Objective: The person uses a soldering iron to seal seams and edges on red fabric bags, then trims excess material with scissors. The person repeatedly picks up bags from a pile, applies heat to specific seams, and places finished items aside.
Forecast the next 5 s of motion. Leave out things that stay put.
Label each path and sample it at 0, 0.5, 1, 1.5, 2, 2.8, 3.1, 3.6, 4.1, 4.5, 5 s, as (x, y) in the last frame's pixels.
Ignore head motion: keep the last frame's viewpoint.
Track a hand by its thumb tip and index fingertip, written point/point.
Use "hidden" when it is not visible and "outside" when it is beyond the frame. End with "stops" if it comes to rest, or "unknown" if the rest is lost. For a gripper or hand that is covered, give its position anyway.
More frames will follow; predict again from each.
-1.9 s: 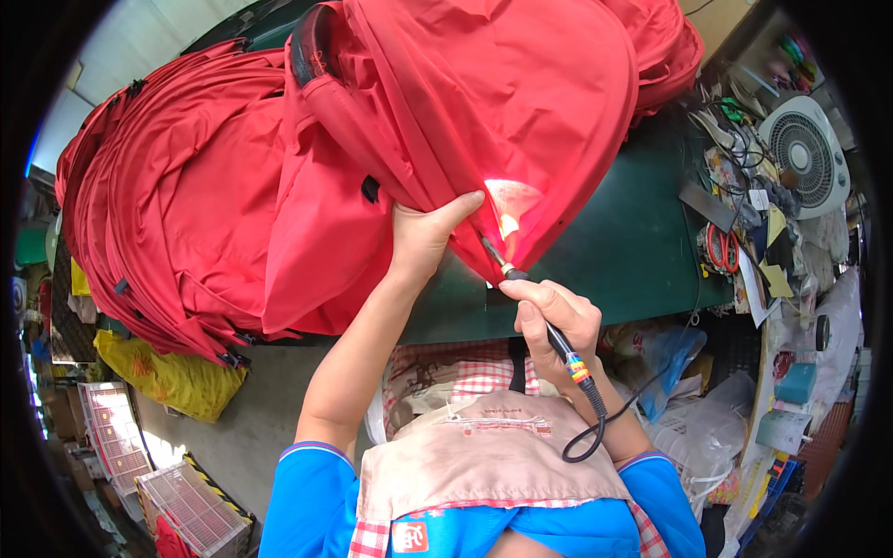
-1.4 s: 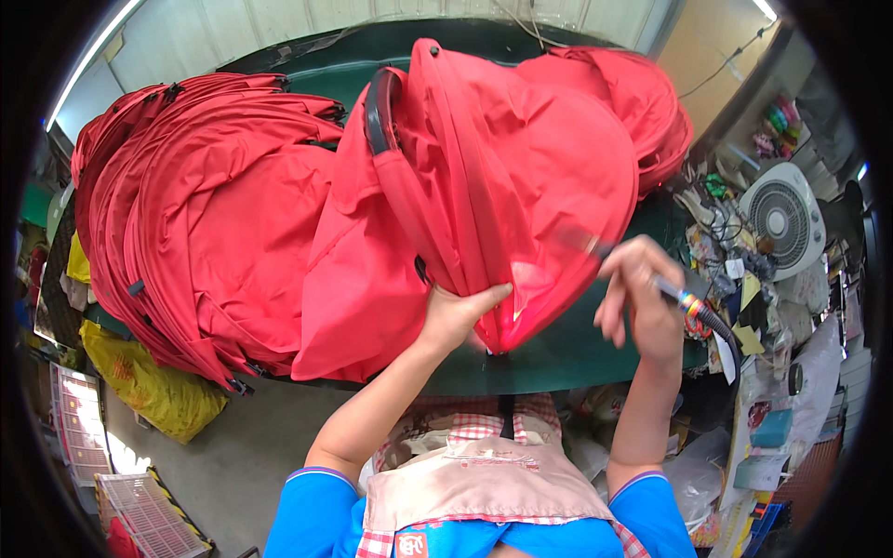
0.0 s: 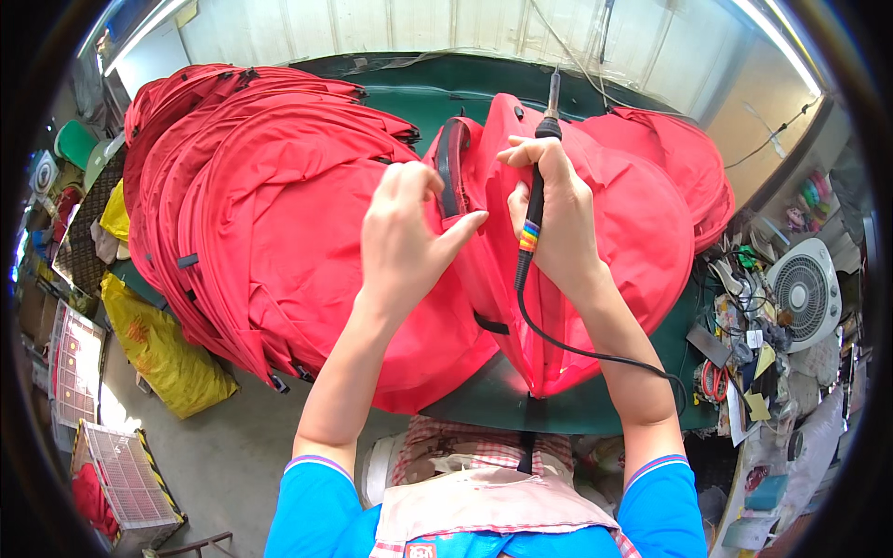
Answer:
red fabric canopy bag with mesh window and bear print: (586, 258) (586, 258) (536, 246) (536, 242) (534, 241) (532, 236) (529, 236) stops
black soldering iron: (539, 174) (595, 183) (590, 184) (595, 184) (591, 184) (620, 187) (626, 189) (633, 197) (635, 196) (644, 199) (648, 199)
left hand: (461, 204)/(434, 198) (381, 212)/(377, 221) (424, 220)/(407, 225) (403, 223)/(404, 233) (433, 203)/(400, 214) (408, 198)/(393, 213) (357, 174)/(363, 200) (385, 187)/(387, 212) (415, 186)/(395, 201) (371, 160)/(375, 185) (356, 153)/(363, 175)
right hand: (520, 180)/(518, 164) (578, 174)/(572, 170) (574, 177)/(566, 173) (570, 188)/(571, 171) (567, 184)/(565, 173) (597, 178)/(598, 172) (600, 184)/(606, 174) (607, 195)/(616, 173) (608, 197)/(619, 176) (614, 197)/(625, 181) (620, 199)/(630, 182)

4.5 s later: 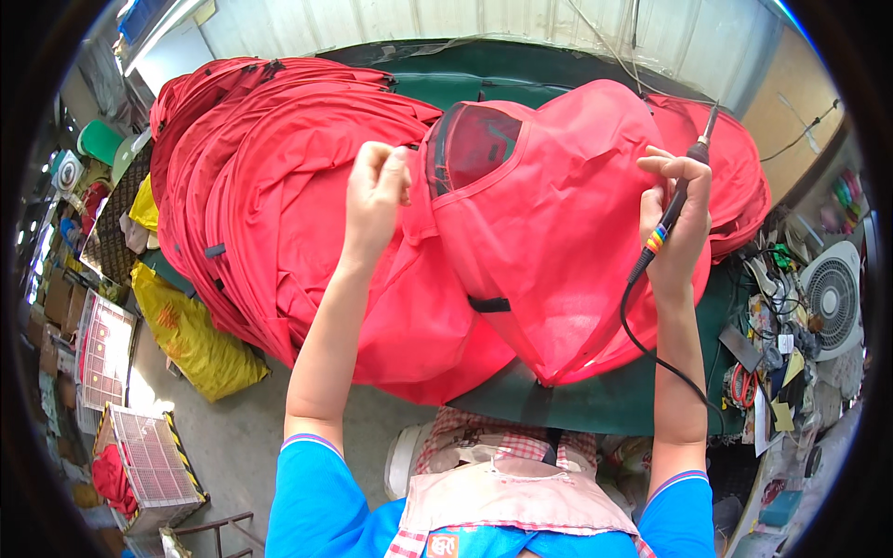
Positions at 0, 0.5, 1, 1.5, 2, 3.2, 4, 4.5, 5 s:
red fabric canopy bag with mesh window and bear print: (558, 230) (558, 230) (560, 233) (560, 233) (558, 233) (557, 232) (556, 231) (580, 220) (588, 241)
black soldering iron: (682, 190) (686, 190) (691, 194) (687, 193) (688, 194) (691, 198) (692, 201) (664, 204) (768, 370)
left hand: (398, 146)/(403, 171) (382, 139)/(391, 161) (432, 159)/(427, 184) (449, 167)/(433, 174) (445, 178)/(431, 185) (439, 169)/(431, 185) (430, 179)/(422, 192) (422, 185)/(406, 198) (377, 181)/(368, 201)
right hand: (651, 187)/(663, 170) (658, 189)/(668, 172) (660, 192)/(672, 174) (655, 191)/(668, 174) (655, 191)/(667, 174) (657, 195)/(671, 177) (658, 198)/(675, 180) (653, 191)/(649, 185) (786, 370)/(767, 364)

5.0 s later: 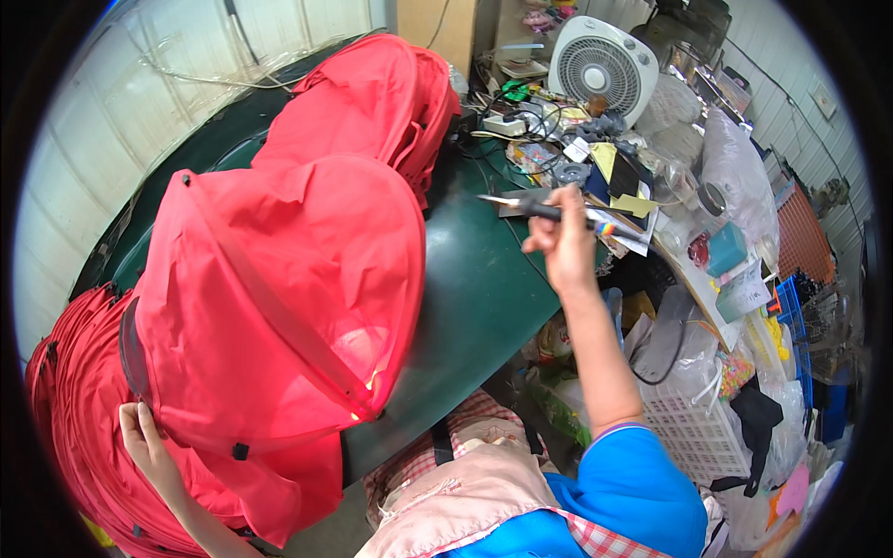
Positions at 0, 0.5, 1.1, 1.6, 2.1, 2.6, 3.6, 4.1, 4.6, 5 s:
red fabric canopy bag with mesh window and bear print: (272, 300) (281, 291) (282, 293) (284, 293) (284, 295) (284, 292) (288, 293) (212, 342) (192, 369) (178, 366)
black soldering iron: (551, 212) (554, 179) (561, 262) (551, 271) (543, 252) (534, 262) (527, 253) stops
red-handled scissors: (563, 225) (563, 225) (563, 225) (563, 225) (563, 225) (563, 225) (563, 225) (570, 215) (449, 359) (234, 435)
bent metal soldering iron stand: (522, 199) (523, 201) (514, 259) (527, 284) (505, 262) stops
left hand: (137, 405)/(146, 422) (131, 400)/(140, 415) (129, 408)/(139, 422) (131, 407)/(140, 421) (134, 410)/(145, 424) (135, 408)/(145, 424) (137, 408)/(146, 420) (155, 409)/(160, 417) stops
right hand: (575, 189)/(551, 202) (527, 169)/(546, 155) (563, 273)/(562, 255) (542, 294)/(545, 277) (550, 262)/(548, 257) (555, 255)/(555, 258) (556, 291)/(542, 293) (569, 211)/(568, 206) (469, 332)/(416, 366) (230, 405)/(239, 478)

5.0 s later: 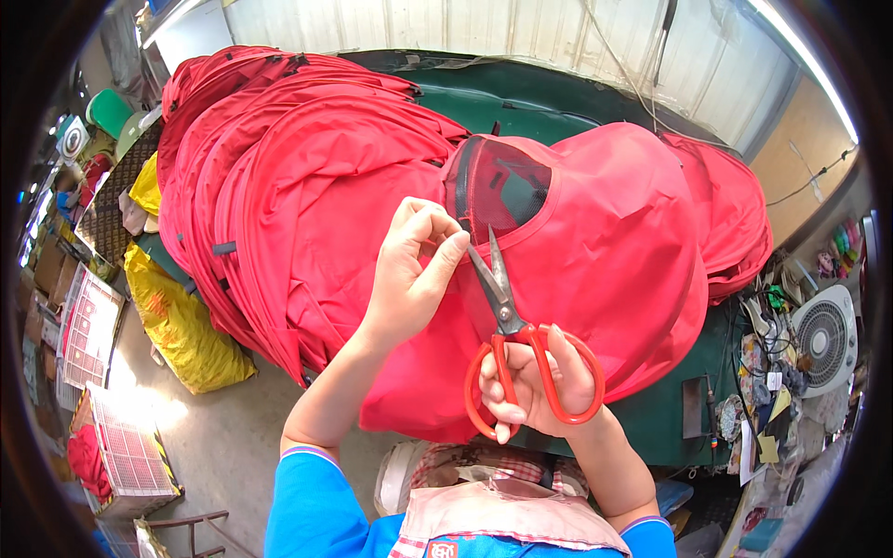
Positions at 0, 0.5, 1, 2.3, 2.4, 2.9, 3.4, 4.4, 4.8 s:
red-handled scissors: (516, 335) (500, 311) (525, 309) (487, 293) (487, 296) (493, 312) (472, 282) (467, 271) (465, 287)
left hand: (463, 239)/(458, 244) (461, 241)/(456, 246) (453, 215)/(447, 188) (435, 194)/(435, 195) (433, 194)/(433, 195) (453, 213)/(450, 210) (451, 209)/(448, 207) (445, 202)/(439, 204) (404, 166)/(406, 183)
right hand: (551, 318)/(486, 369) (537, 295)/(483, 346) (570, 301)/(497, 343) (518, 277)/(465, 327) (516, 280)/(465, 330) (519, 304)/(467, 351) (492, 268)/(438, 313) (486, 252)/(428, 299) (474, 281)/(429, 330)

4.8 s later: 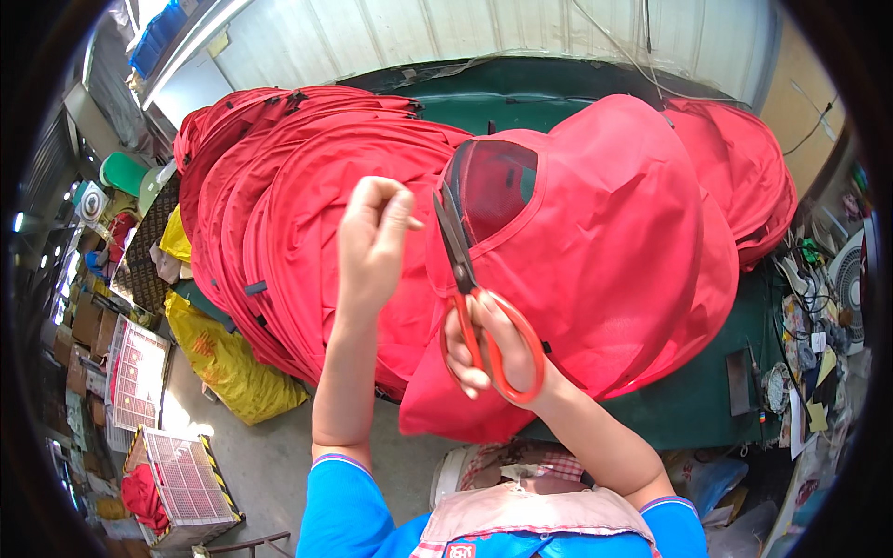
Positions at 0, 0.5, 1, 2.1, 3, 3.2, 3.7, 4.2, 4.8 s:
red fabric canopy bag with mesh window and bear print: (597, 244) (597, 244) (597, 244) (595, 252) (602, 242) (582, 243) (574, 241) (541, 226) (576, 128)
red-handled scissors: (472, 296) (640, 336) (523, 323) (779, 392) (784, 387) stops
left hand: (403, 188)/(409, 203) (416, 233)/(389, 192) (447, 210)/(442, 215) (553, 376)/(551, 359) (540, 304)/(551, 297) (533, 314)/(531, 294) (512, 316)/(520, 296) (536, 306)/(534, 295) (204, 171)/(206, 158)
right hand: (486, 287)/(451, 339) (658, 381)/(587, 359) (541, 320)/(498, 364) (782, 386)/(791, 377) (683, 259)/(710, 225) (687, 314)/(681, 310) (660, 332)/(655, 323) (558, 367)/(567, 337) (720, 170)/(736, 152)

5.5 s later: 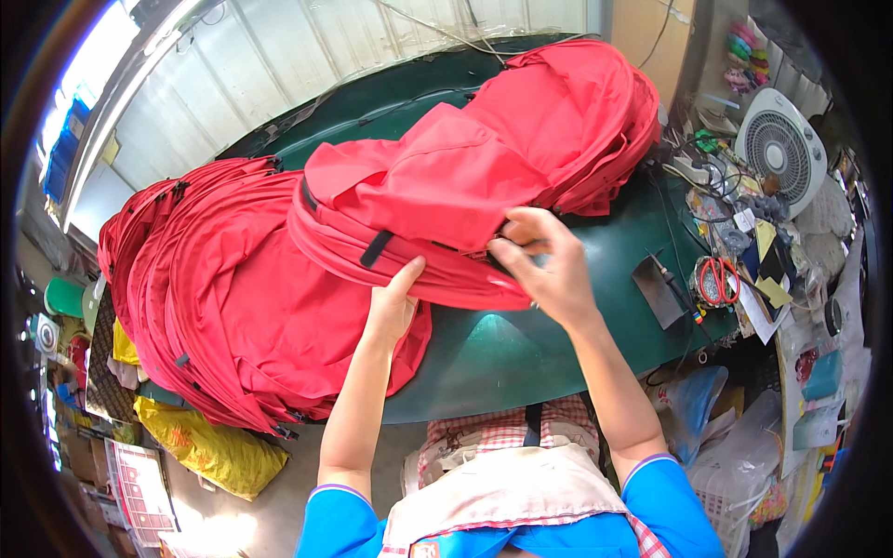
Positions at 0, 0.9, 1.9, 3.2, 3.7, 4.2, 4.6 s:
red fabric canopy bag with mesh window and bear print: (419, 209) (430, 206) (454, 195) (473, 203) (471, 203) (467, 202) (460, 217)
black soldering iron: (681, 293) (681, 293) (681, 293) (830, 372) (835, 376) (822, 411) (579, 372)
left hand: (420, 258)/(420, 240) (421, 282)/(427, 267) (447, 284)/(439, 268) (496, 296)/(485, 274) (488, 296)/(473, 269) (501, 298)/(486, 276) (495, 300)/(480, 279)
right hand: (496, 247)/(509, 217) (571, 193)/(567, 204) (695, 328)/(687, 336) (829, 375)/(836, 362) (831, 374)/(834, 363) unknown

